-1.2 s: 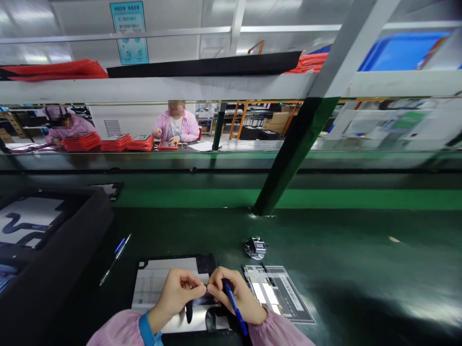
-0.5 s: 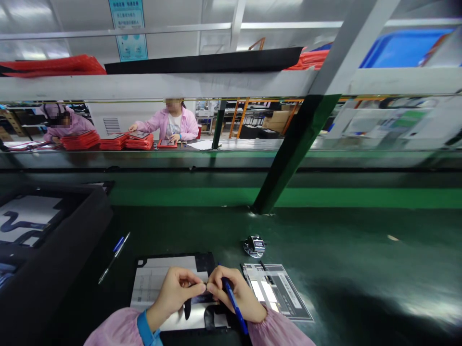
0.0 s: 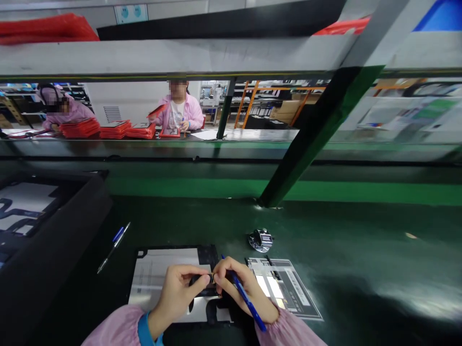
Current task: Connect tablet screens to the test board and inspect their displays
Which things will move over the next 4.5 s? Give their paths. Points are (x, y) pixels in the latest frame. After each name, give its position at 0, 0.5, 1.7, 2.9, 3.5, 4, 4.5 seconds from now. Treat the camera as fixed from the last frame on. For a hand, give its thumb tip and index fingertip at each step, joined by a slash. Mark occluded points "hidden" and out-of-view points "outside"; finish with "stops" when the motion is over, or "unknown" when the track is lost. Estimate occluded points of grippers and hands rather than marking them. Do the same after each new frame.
blue pen: (244, 296) (245, 295) (244, 295) (240, 299) (259, 283) (288, 282) (281, 280)
orange ribbon cable: (217, 279) (208, 270) (210, 277) (209, 283) (238, 307) stops
left hand: (211, 277)/(212, 275) (211, 276)/(210, 268) (209, 276)/(209, 273) (210, 280)/(206, 274) (203, 275)/(198, 261) unknown
right hand: (215, 276)/(221, 282) (215, 274)/(219, 280) (216, 274)/(218, 281) (214, 276)/(217, 283) (247, 261)/(239, 247) (276, 266)/(269, 263) (272, 266)/(262, 259)

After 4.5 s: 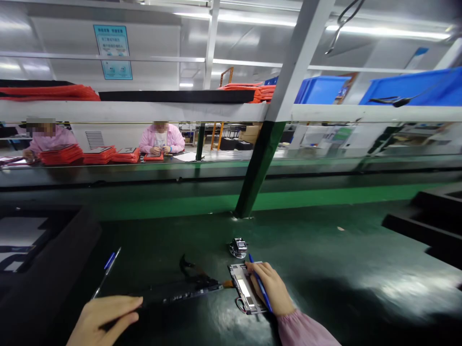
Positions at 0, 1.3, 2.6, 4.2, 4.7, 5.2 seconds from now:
tablet screen: hidden (168, 265) (167, 262) (174, 249) (165, 255) (167, 258)
blue pen: (260, 283) (215, 279) (216, 276) (226, 259) (213, 244) (198, 227)
clear protective film: hidden hidden hidden (175, 249) (165, 255) (152, 251)
right hand: (252, 271)/(244, 267) (197, 271)/(204, 264) (198, 272)/(205, 263) (207, 244)/(220, 251) unknown

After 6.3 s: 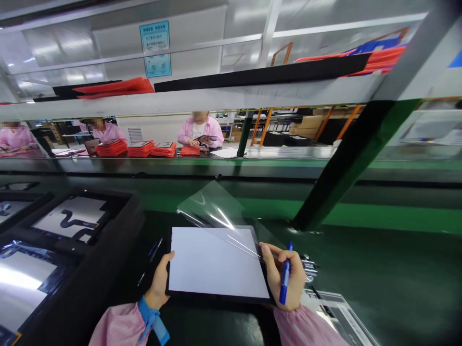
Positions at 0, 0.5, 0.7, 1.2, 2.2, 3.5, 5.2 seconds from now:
tablet screen: (217, 262) (217, 263) (214, 258) (210, 253) (209, 251) (205, 254) (203, 260)
blue pen: (286, 273) (305, 288) (299, 281) (212, 293) (283, 277) (344, 321) (325, 307)
clear protective film: (218, 217) (220, 242) (214, 258) hidden hidden hidden hidden
left hand: (175, 251)/(184, 247) (169, 247)/(182, 242) (168, 246)/(184, 243) (167, 246)/(181, 241) (167, 244)/(179, 239) (168, 244)/(177, 240) (161, 244)/(174, 241)
right hand: (264, 247)/(279, 261) (290, 260)/(292, 268) (274, 250)/(281, 254) (205, 273)/(193, 276) (256, 261)/(266, 261) (324, 301)/(319, 293) (313, 289)/(312, 294)

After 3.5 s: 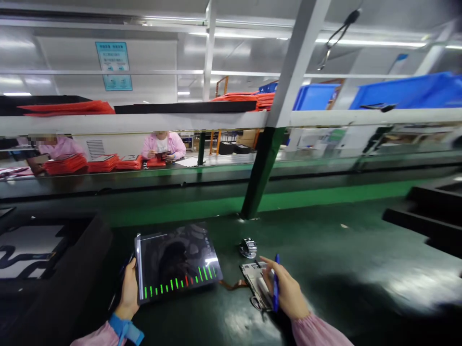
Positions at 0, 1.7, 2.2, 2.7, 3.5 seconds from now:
tablet screen: (177, 261) (176, 268) (174, 270) (187, 323) (189, 320)
blue pen: (276, 284) (267, 279) (270, 283) (284, 317) (247, 303)
left hand: (140, 261)/(150, 254) (133, 262)/(147, 257) (147, 278)/(141, 266) (152, 326)/(161, 315) (153, 311)/(165, 296)
right hand: (264, 273)/(261, 268) (259, 267)/(259, 272) (258, 269)/(254, 264) (271, 289)/(248, 291) (227, 289)/(236, 308)

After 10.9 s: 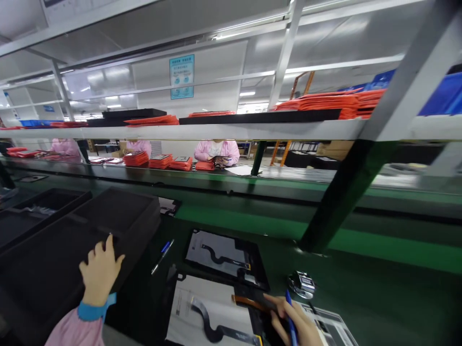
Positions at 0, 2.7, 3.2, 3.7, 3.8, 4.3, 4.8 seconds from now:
tablet screen: (213, 315) (213, 315) (213, 315) (217, 300) stops
blue pen: (291, 317) (329, 293) (329, 293) (302, 306) (271, 309) (269, 301) (273, 307)
right hand: (275, 313)/(279, 320) (300, 277)/(323, 286) (298, 276)/(321, 285) (277, 283)/(289, 292) (256, 297)/(263, 297) (249, 291)/(258, 295) (245, 295)/(260, 298)

